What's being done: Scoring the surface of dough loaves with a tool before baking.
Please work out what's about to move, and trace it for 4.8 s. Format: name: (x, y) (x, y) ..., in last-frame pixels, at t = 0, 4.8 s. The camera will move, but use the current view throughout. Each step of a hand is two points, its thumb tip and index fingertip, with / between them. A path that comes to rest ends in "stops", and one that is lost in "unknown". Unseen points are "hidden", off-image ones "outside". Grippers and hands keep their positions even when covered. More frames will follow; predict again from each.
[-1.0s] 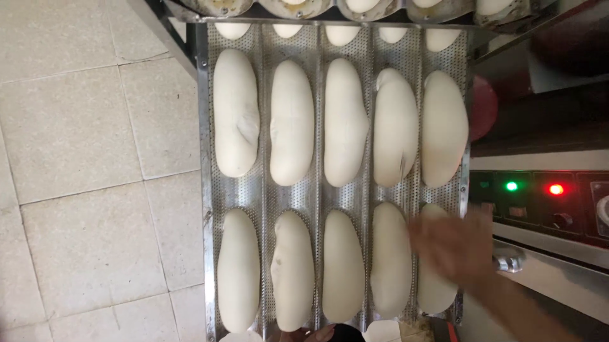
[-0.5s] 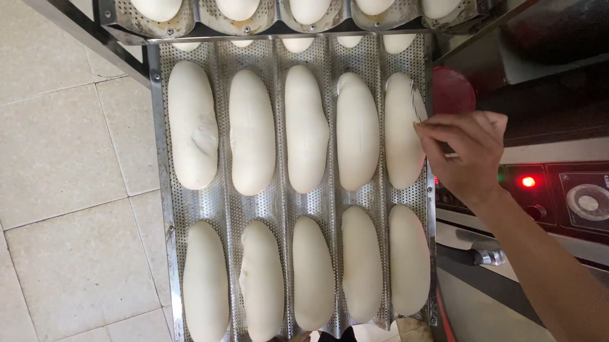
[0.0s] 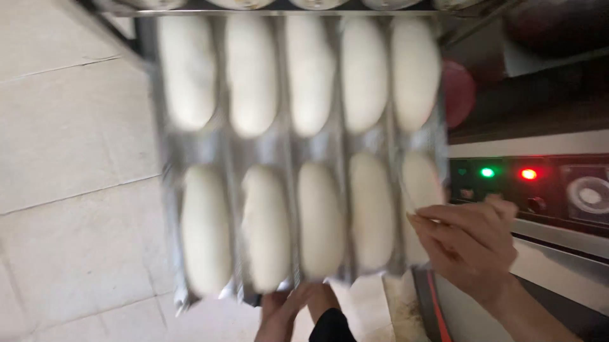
thin scoring blade: (407, 200) outside
perforated metal tray of dough loaves: (304, 147) (302, 106)
left hand: (305, 275)/(293, 248) (257, 267)/(251, 249)
right hand: (412, 224)/(419, 228) outside

